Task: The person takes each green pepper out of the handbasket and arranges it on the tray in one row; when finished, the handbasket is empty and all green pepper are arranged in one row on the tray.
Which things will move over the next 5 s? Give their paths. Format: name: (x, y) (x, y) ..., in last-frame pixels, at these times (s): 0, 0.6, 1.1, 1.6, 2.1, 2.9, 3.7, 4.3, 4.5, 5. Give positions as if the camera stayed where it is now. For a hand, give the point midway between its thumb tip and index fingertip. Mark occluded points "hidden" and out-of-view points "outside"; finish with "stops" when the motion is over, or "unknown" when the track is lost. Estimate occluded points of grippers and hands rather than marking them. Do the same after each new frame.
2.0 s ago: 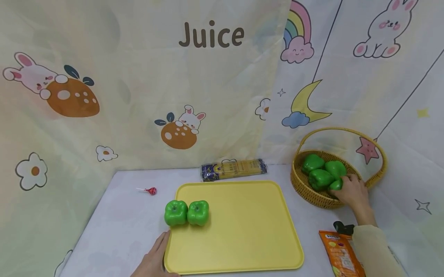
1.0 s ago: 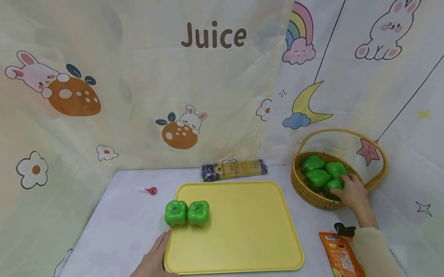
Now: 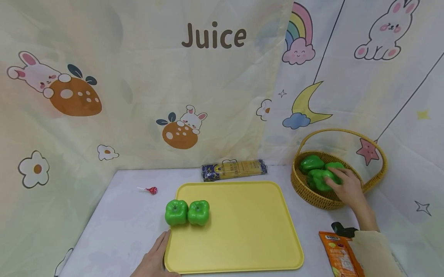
green bell pepper: (324, 180) (309, 172) (297, 172) (280, 174) (259, 185) (235, 203) (231, 206) (223, 242) stops
right hand: (330, 174) (317, 168) (306, 167) (289, 168) (265, 179) (241, 197) (234, 199) (226, 220) (225, 223) (223, 232)

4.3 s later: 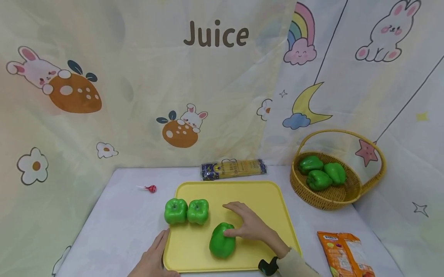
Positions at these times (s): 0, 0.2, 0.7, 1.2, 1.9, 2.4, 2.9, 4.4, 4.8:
green bell pepper: (222, 241) (222, 241) (222, 241) (222, 242) (222, 242) (222, 241) (224, 233) (226, 211) (225, 207)
right hand: (225, 219) (224, 222) (222, 232) (219, 237) (217, 240) (218, 238) (222, 232) (229, 209) (228, 210)

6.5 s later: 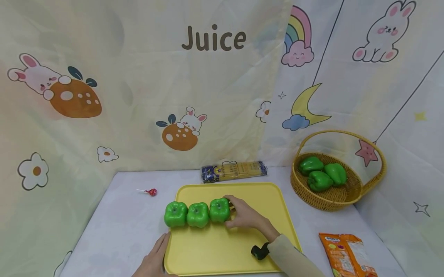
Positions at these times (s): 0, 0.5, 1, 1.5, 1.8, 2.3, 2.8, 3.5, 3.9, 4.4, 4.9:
right hand: (225, 213) (226, 211) (230, 210) (248, 197) (269, 182) (301, 168) (320, 169) (321, 176) (319, 179) stops

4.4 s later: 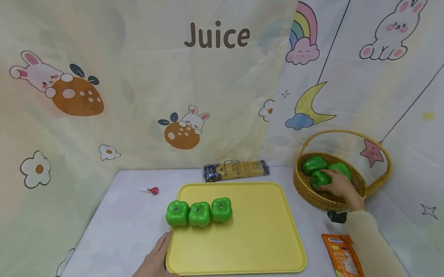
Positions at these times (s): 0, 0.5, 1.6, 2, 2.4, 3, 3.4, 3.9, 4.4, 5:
green bell pepper: (321, 180) (322, 180) (324, 176) (320, 169) (312, 170) (297, 176) (287, 181) (273, 189) (261, 198) (252, 205)
right hand: (323, 180) (324, 181) (328, 175) (324, 170) (317, 172) (303, 178) (292, 182) (276, 191) (264, 199) (254, 205)

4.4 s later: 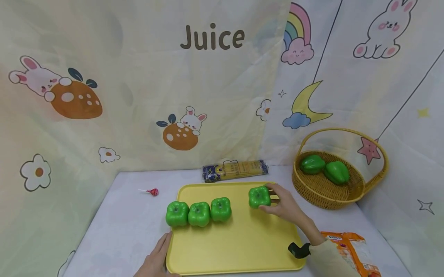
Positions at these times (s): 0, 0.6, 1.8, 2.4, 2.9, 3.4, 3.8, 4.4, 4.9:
green bell pepper: (259, 197) (251, 204) (242, 207) stops
right hand: (263, 198) (253, 204) (245, 206) (245, 206) (245, 208) (245, 208) (249, 206) (273, 189) (297, 167)

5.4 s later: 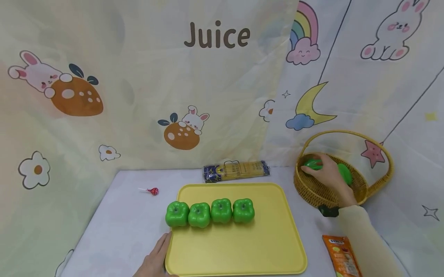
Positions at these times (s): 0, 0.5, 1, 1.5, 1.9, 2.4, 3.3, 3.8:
right hand: (309, 161) (315, 160) (319, 160) (321, 159) (322, 158) (319, 163) stops

